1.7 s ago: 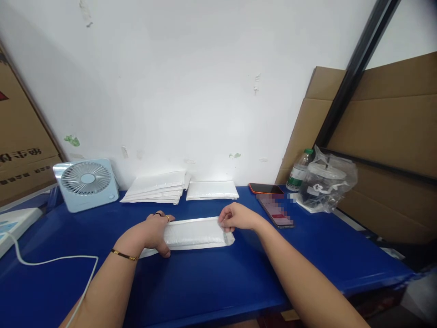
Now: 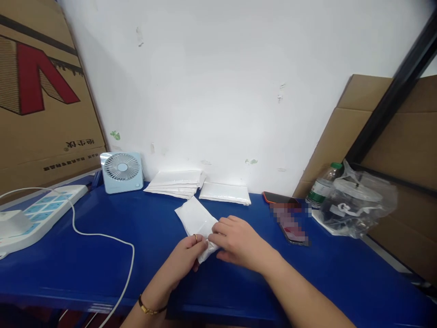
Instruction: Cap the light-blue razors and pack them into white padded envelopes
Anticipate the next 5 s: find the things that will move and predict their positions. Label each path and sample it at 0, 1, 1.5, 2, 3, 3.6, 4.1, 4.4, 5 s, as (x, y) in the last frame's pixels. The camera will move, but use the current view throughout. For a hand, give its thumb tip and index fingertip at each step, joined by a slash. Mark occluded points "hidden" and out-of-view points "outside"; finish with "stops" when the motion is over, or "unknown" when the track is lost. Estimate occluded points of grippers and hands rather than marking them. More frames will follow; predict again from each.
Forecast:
white padded envelope: (199, 226) (221, 186) stops
white padded envelope: (175, 177) (175, 177) (173, 173) (166, 221) (191, 195) (166, 195) (172, 182) (143, 213) (143, 218)
bunch of light-blue razors: hidden hidden hidden hidden hidden (229, 220) (220, 223) (220, 223) (216, 228)
right hand: (218, 253)/(213, 244) (239, 185)/(242, 185) (190, 170)/(193, 169) (204, 215)/(214, 203) (231, 203)/(229, 212) (249, 204)/(247, 216) (238, 206)/(238, 218) (233, 208)/(236, 219) (231, 207)/(227, 212)

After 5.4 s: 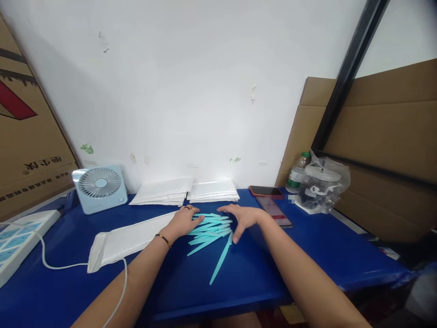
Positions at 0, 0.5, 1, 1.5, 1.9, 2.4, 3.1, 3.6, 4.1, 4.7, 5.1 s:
bunch of light-blue razors: (210, 230) (207, 237) (211, 240) stops
left hand: (204, 216)/(202, 211) (204, 230)/(204, 229) (194, 219)/(194, 223) (204, 229)/(202, 231) (199, 220)/(196, 225) (197, 219)/(196, 221) (206, 223)/(204, 227) (202, 224)/(201, 223) (204, 225)/(202, 228) (206, 232)/(202, 233) (205, 221)/(201, 225)
right hand: (235, 234)/(221, 211) (222, 239)/(215, 222) (226, 216)/(226, 215) (219, 227)/(219, 224) (223, 221)/(225, 220) (225, 216)/(226, 215) (224, 227)/(223, 225) (227, 221)/(226, 220) (223, 227)/(223, 224) stops

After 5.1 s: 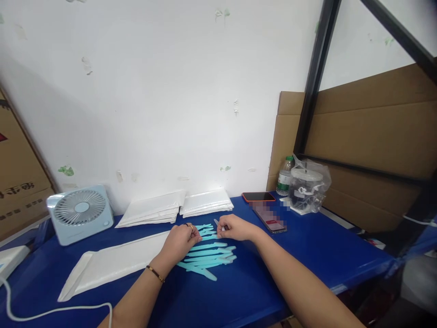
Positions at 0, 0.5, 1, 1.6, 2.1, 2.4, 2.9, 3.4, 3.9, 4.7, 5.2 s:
left hand: (201, 236)/(197, 241) (193, 233)/(190, 234) (194, 239)/(191, 241) (201, 247)/(198, 250) (194, 236)/(190, 240) (197, 238)/(194, 239) (192, 240)/(190, 241) (204, 255)/(201, 255) (204, 257)/(200, 254) (207, 261)/(204, 260) (196, 245)/(193, 238)
right hand: (218, 238)/(219, 236) (226, 224)/(225, 224) (222, 236)/(224, 234) (222, 245)/(223, 244) (222, 232)/(222, 233) (229, 242)/(228, 238) (228, 232)/(228, 230) (227, 255)/(227, 251) (226, 247)/(226, 243) (229, 246)/(229, 243) (228, 226)/(227, 224)

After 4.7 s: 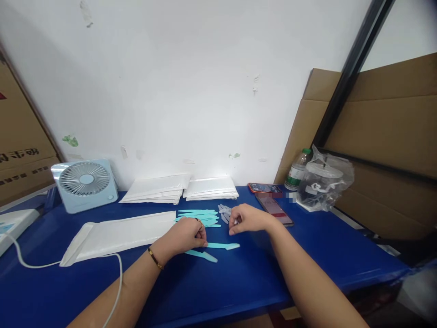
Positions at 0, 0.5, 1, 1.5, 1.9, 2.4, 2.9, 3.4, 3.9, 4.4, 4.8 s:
light-blue razor: (199, 253) (199, 253) (205, 233) (198, 214) (199, 211) (200, 213) (206, 217) stops
left hand: (208, 245)/(204, 244) (198, 229)/(195, 222) (201, 236)/(197, 239) (202, 219)/(197, 220) (198, 214)/(194, 214) (200, 216)/(197, 215) (207, 224)/(203, 220) (200, 227)/(195, 233) (202, 223)/(197, 228) stops
right hand: (232, 234)/(231, 231) (231, 214)/(231, 212) (217, 233)/(213, 227) (235, 202)/(232, 201) (228, 204)/(225, 203) (224, 208)/(221, 208) (226, 210)/(223, 211) (240, 222)/(238, 222) (235, 212)/(232, 213) stops

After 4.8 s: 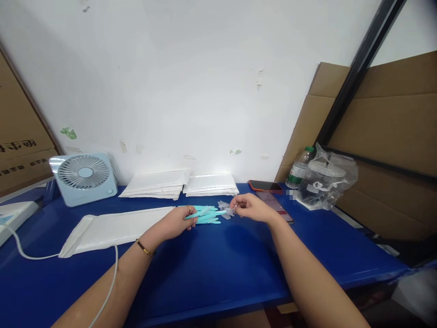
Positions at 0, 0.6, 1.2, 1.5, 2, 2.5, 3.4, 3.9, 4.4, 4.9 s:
bunch of light-blue razors: (207, 216) (207, 216) (207, 216) (211, 229) (202, 240) stops
light-blue razor: (205, 214) (205, 214) (202, 198) hidden hidden hidden hidden hidden hidden hidden
left hand: (200, 219)/(195, 224) (200, 219)/(196, 224) (196, 202)/(195, 201) (202, 215)/(200, 217) (202, 215)/(201, 210) (201, 213)/(197, 215) (202, 208)/(198, 211) (200, 219)/(197, 217) (198, 219)/(195, 220) (199, 216)/(197, 216)
right hand: (235, 212)/(231, 212) (227, 215)/(223, 216) (236, 202)/(230, 201) (228, 207)/(223, 204) (231, 201)/(227, 200) (224, 202)/(224, 201) (220, 200)/(220, 205) (226, 219)/(225, 217) (222, 218)/(224, 216) (218, 212)/(218, 211)

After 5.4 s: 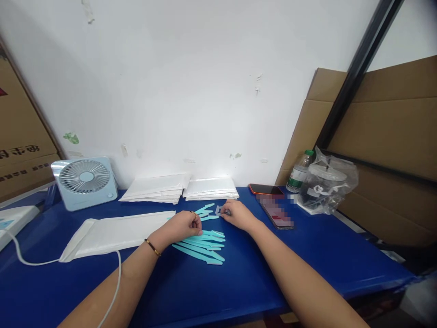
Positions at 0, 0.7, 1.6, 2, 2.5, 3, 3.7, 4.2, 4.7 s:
left hand: (204, 233)/(199, 233) (199, 217)/(194, 218) (200, 221)/(196, 223) (196, 213)/(193, 215) (202, 227)/(200, 225) (198, 221)/(195, 223) (197, 218)/(195, 220) (201, 225)/(200, 223) (199, 221)/(197, 223)
right hand: (223, 215)/(221, 215) (222, 213)/(218, 215) (224, 206)/(224, 207) (222, 209)/(221, 210) (231, 210)/(230, 211) (228, 215)/(228, 215) (226, 214)/(225, 216) (237, 207)/(235, 209) (235, 219)/(234, 220)

